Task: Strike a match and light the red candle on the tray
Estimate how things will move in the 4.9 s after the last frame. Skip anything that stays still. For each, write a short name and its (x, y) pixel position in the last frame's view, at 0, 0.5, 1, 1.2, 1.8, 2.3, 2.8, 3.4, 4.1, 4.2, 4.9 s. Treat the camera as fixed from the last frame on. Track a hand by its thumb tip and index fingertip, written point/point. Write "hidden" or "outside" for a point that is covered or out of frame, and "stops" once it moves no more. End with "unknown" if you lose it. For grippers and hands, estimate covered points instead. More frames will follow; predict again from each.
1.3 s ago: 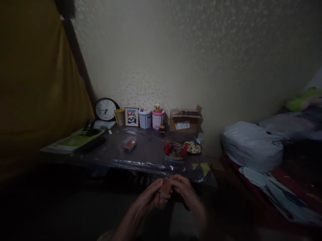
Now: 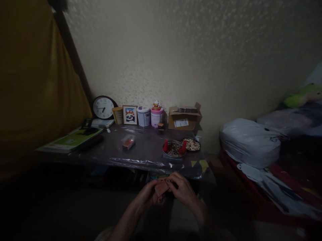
small reddish-brown matchbox: (162, 187) (161, 189) (161, 189) (161, 190) (161, 190) (161, 190) (162, 189) (160, 185) (158, 182) stops
left hand: (161, 181)/(167, 180) (161, 182)/(169, 180) (161, 182)/(169, 182) (161, 183)/(169, 182) (161, 183)/(169, 181) (161, 183)/(169, 180) (160, 183)/(168, 180) (158, 178)/(165, 175) (158, 172)/(162, 172) (157, 172)/(162, 172) (156, 172)/(159, 178)
right hand: (169, 182)/(166, 183) (169, 185)/(167, 188) (169, 186)/(165, 186) (169, 186)/(168, 190) (168, 186)/(168, 190) (169, 185)/(169, 190) (170, 187)/(169, 190) (172, 182)/(168, 184) (166, 177)/(167, 180) (166, 177)/(166, 180) (163, 179)/(164, 181)

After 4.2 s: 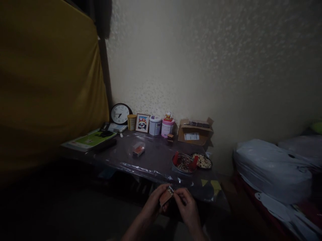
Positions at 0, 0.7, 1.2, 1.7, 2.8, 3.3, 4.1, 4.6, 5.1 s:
small reddish-brown matchbox: (166, 196) (164, 196) (163, 195) (165, 195) (168, 194) (169, 193) (170, 191) (170, 197) (172, 194)
wooden matchstick: (174, 192) (169, 193) hidden hidden (179, 191) (182, 190) (184, 187) (185, 187) (179, 189)
left hand: (167, 186)/(171, 186) (165, 186)/(168, 192) (163, 186)/(165, 188) (164, 185)/(165, 189) (168, 194)/(172, 188) (169, 191)/(171, 189) (170, 191)/(173, 187) (169, 196)/(171, 192) (170, 195)/(170, 190)
right hand: (175, 193)/(174, 196) (171, 194)/(172, 198) (170, 197)/(169, 195) (167, 202)/(164, 204) (183, 190)/(183, 191) (188, 188)/(187, 191) (193, 187)/(191, 188) (193, 186)/(191, 187) (184, 189)/(182, 191)

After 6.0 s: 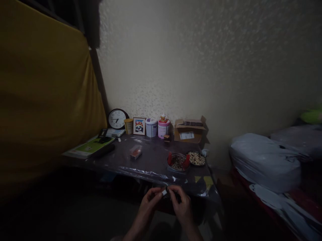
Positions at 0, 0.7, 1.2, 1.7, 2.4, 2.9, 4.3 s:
small reddish-brown matchbox: (164, 193) (163, 192) (161, 188) (160, 187) (148, 191) (144, 193) (143, 193)
wooden matchstick: (168, 188) (168, 188) (171, 182) (176, 180) (180, 178) (178, 174) (175, 156)
left hand: (161, 194)/(161, 191) (160, 193)/(161, 191) (159, 189)/(162, 189) (158, 187)/(160, 187) (146, 190)/(150, 189) (142, 192)/(146, 191) (141, 193)/(145, 193)
right hand: (171, 192)/(169, 191) (171, 191)/(169, 190) (176, 187)/(173, 186) (179, 183)/(177, 182) (184, 181)/(181, 182) (182, 176)/(181, 176) (179, 158)/(180, 159)

